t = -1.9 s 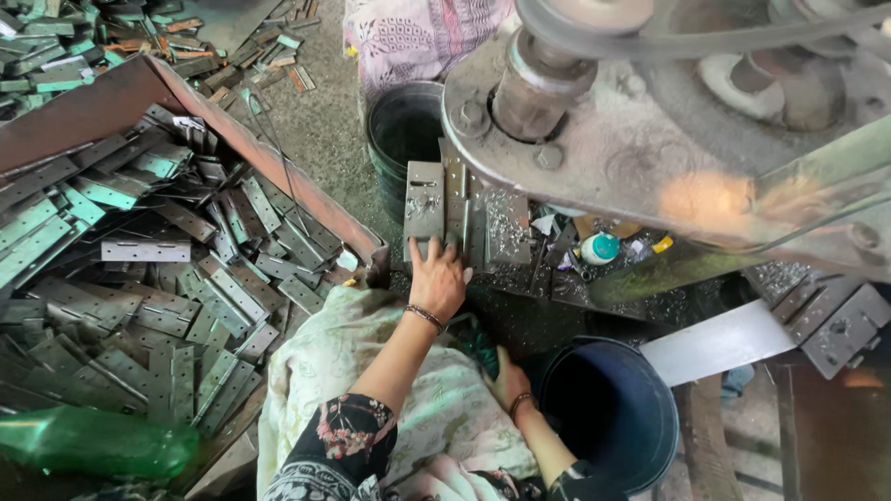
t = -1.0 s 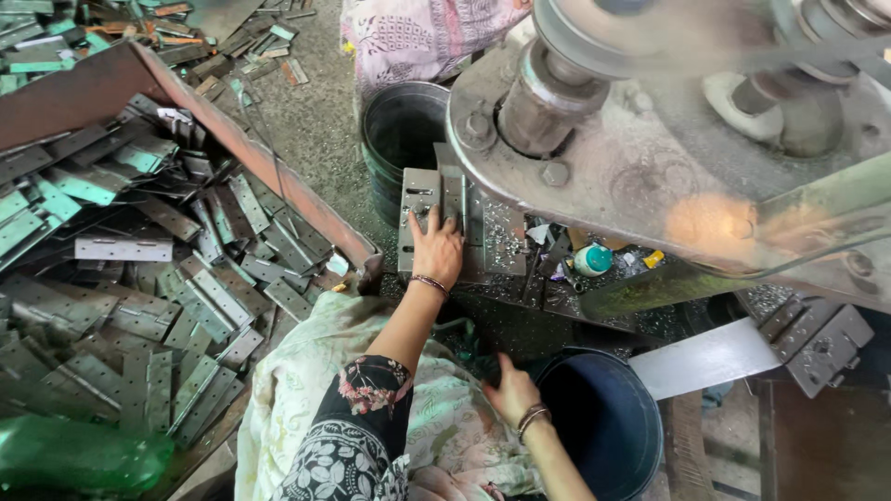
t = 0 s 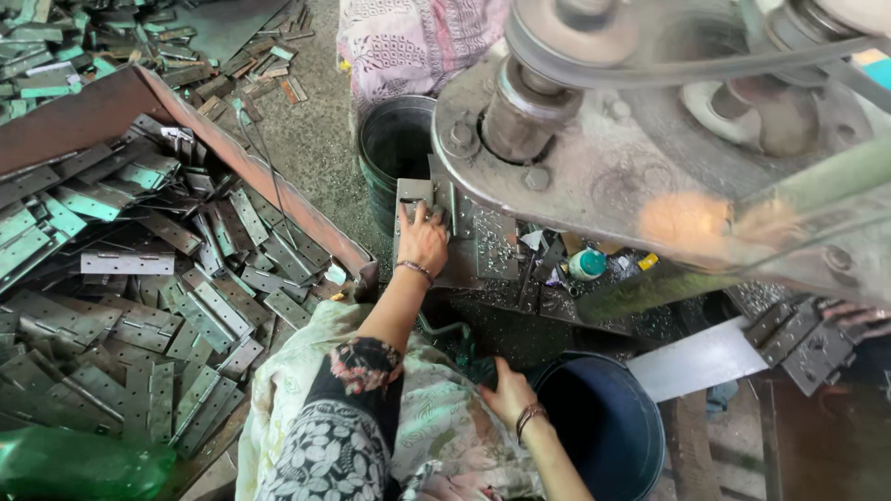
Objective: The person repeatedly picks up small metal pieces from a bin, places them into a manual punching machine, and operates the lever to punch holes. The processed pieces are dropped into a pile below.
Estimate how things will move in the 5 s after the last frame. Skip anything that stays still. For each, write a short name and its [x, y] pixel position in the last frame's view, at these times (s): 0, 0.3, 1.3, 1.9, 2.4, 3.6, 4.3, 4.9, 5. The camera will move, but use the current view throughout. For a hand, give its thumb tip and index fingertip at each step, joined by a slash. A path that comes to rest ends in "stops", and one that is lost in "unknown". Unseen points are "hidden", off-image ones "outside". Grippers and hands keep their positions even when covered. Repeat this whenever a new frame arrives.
green-wrapped lever handle: [480, 370] [486, 375] [499, 394] [499, 394] [472, 381] [480, 375] [458, 378] [447, 376] [447, 378]
steel hinge: [454, 212] [459, 263] [471, 266] [457, 250] [456, 248] [452, 210] [448, 195] stops
left hand: [449, 230]/[442, 227] [443, 299]/[438, 286] [428, 262]/[420, 244] [456, 285]/[444, 273] [457, 281]/[444, 274] [450, 231]/[446, 228] [374, 277]/[363, 253] [246, 389]/[225, 363] [245, 387]/[231, 360]
right hand: [479, 387]/[495, 358] [480, 384]/[493, 357] [499, 293]/[505, 283] [479, 370]/[498, 335] [474, 384]/[491, 353] [478, 387]/[497, 355] [497, 370]/[510, 344] [504, 361]/[518, 337] [503, 362]/[517, 338]

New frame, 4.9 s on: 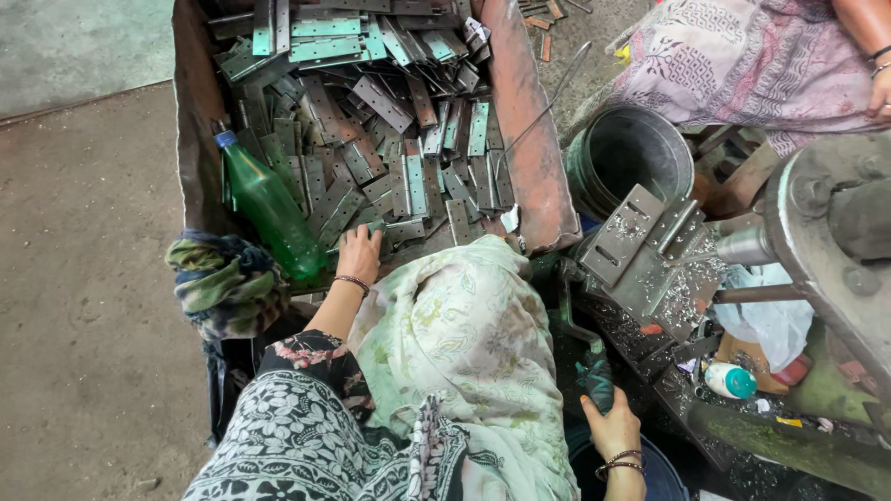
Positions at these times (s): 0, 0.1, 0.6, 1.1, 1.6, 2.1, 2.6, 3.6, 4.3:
green-wrapped lever handle: [597, 380] [597, 382] [622, 385] [644, 389] [653, 396] [677, 414] [693, 418] [657, 410] [640, 407]
steel hinge: hidden hidden hidden [362, 235] [398, 226] [553, 243] [616, 278] [622, 272] [631, 263]
left hand: [379, 257]/[381, 228] [380, 256]/[386, 229] [372, 263]/[371, 223] [356, 242]/[370, 212] [395, 229]/[410, 200] [558, 228]/[585, 184] [610, 278]/[625, 252] [588, 297]/[590, 286] [603, 287]/[593, 277]
right hand: [584, 398]/[607, 389] [582, 398]/[606, 389] [568, 400]/[594, 390] [562, 400]/[587, 391] [559, 396]/[587, 387] [553, 397]/[584, 386] [549, 398]/[580, 385] [542, 397]/[572, 388] [543, 391]/[567, 387]

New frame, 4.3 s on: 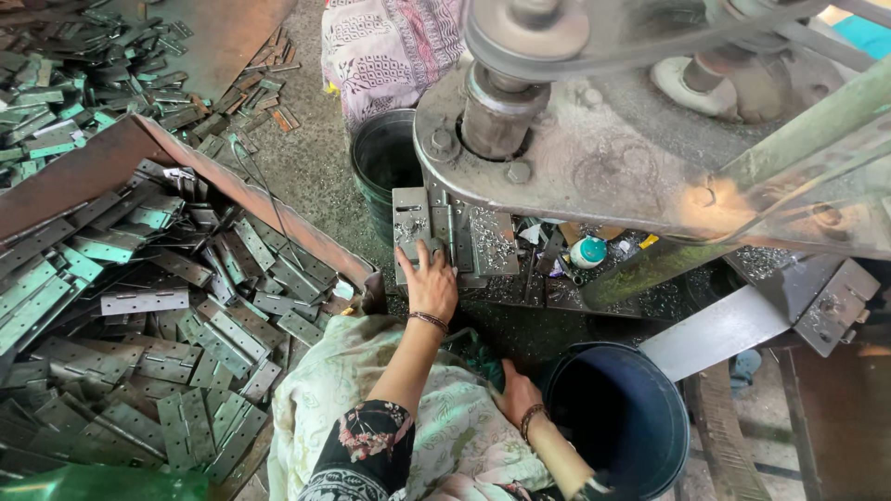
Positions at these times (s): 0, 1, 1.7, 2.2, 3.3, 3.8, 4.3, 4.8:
green-wrapped lever handle: [489, 370] [489, 368] [484, 368] [487, 370] [499, 360] [496, 362] [508, 376] [508, 376]
steel hinge: [452, 237] [453, 241] [452, 236] [454, 230] [438, 236] [447, 257] [474, 297] [459, 273]
left hand: [450, 271]/[440, 269] [453, 273]/[441, 272] [451, 268]/[442, 263] [452, 248]/[444, 243] [438, 256]/[433, 235] [437, 298]/[434, 279] [451, 299]/[454, 286] [424, 279]/[418, 246]
right hand: [488, 381]/[503, 359] [495, 383]/[509, 355] [483, 382]/[501, 352] [479, 381]/[497, 354] [483, 383]/[496, 360] [485, 376]/[499, 356] [498, 321]/[501, 303] [491, 307]/[494, 291]

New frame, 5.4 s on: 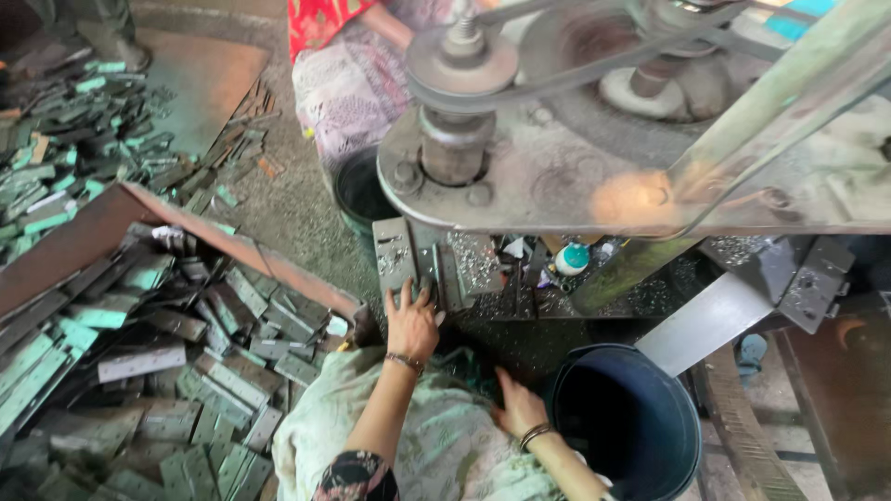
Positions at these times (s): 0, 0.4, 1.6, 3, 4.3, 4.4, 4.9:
green-wrapped lever handle: [487, 385] [491, 385] [495, 385] [504, 362] [491, 367] [490, 369] [488, 375]
steel hinge: [440, 276] [437, 271] [431, 241] stops
left hand: [435, 311]/[431, 304] [438, 307]/[430, 301] [428, 257]/[424, 255] [284, 426]/[265, 416] [294, 392]/[272, 361] [290, 389]/[270, 358] [293, 327]/[275, 295]
right hand: [491, 407]/[498, 362] [493, 405]/[500, 363] [496, 406]/[511, 372] [521, 377]/[531, 349] [498, 389]/[509, 360] [496, 390]/[507, 363] [493, 394]/[504, 370]

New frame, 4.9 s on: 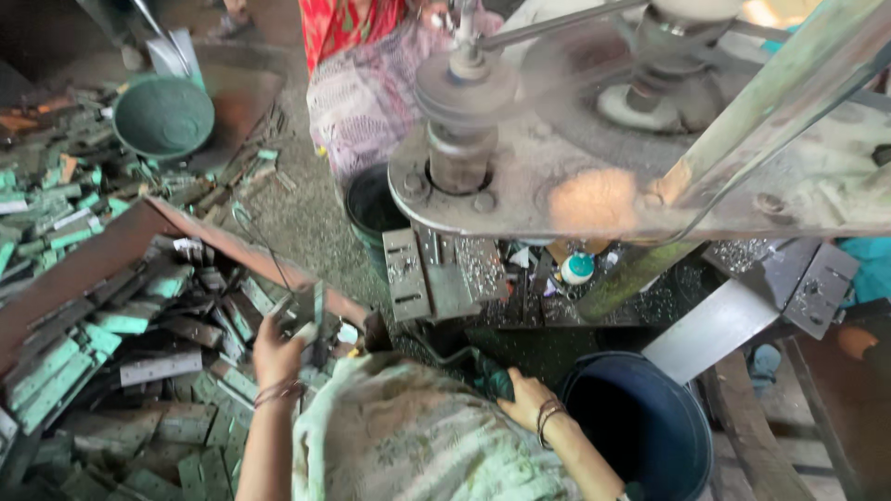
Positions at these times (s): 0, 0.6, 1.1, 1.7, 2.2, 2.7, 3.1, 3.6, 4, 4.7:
steel hinge: [312, 320] [435, 292] [434, 295] [435, 292] [436, 289] [444, 285] [445, 284] [446, 285] [446, 283] [443, 271]
left hand: [306, 334]/[290, 303] [422, 311]/[419, 298] [431, 329]/[419, 311] [428, 342]/[440, 310] [443, 334]/[444, 310] [452, 337]/[460, 310] [458, 333]/[463, 308] [453, 323]/[442, 313] [444, 323]/[439, 311] [444, 295]/[436, 288]

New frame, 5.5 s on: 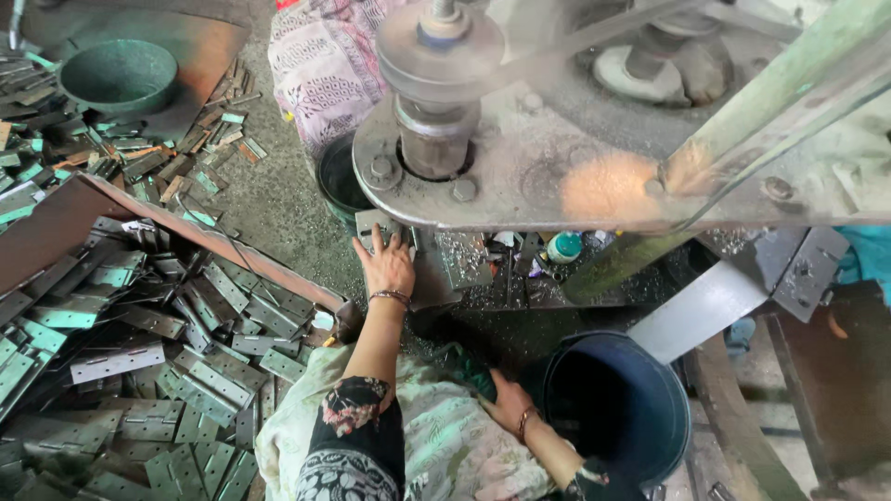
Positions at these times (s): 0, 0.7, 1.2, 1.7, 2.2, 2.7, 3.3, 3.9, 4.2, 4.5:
steel hinge: [418, 244] [416, 239] [419, 241] [419, 243] [429, 277] [459, 311] [435, 288] [430, 268] [427, 264] [422, 250]
left hand: [408, 247]/[406, 237] [414, 250]/[406, 240] [412, 247]/[406, 240] [419, 264]/[410, 254] [421, 318]/[418, 303] [432, 318]/[428, 308] [397, 305]/[387, 289] [433, 309]/[421, 300] [427, 311]/[416, 293] [423, 287]/[414, 280]
right hand: [473, 396]/[488, 364] [478, 397]/[492, 365] [470, 392]/[482, 364] [482, 395]/[495, 360] [483, 390]/[493, 360] [474, 341]/[481, 313] [460, 320]/[445, 298] [487, 400]/[493, 355] stops

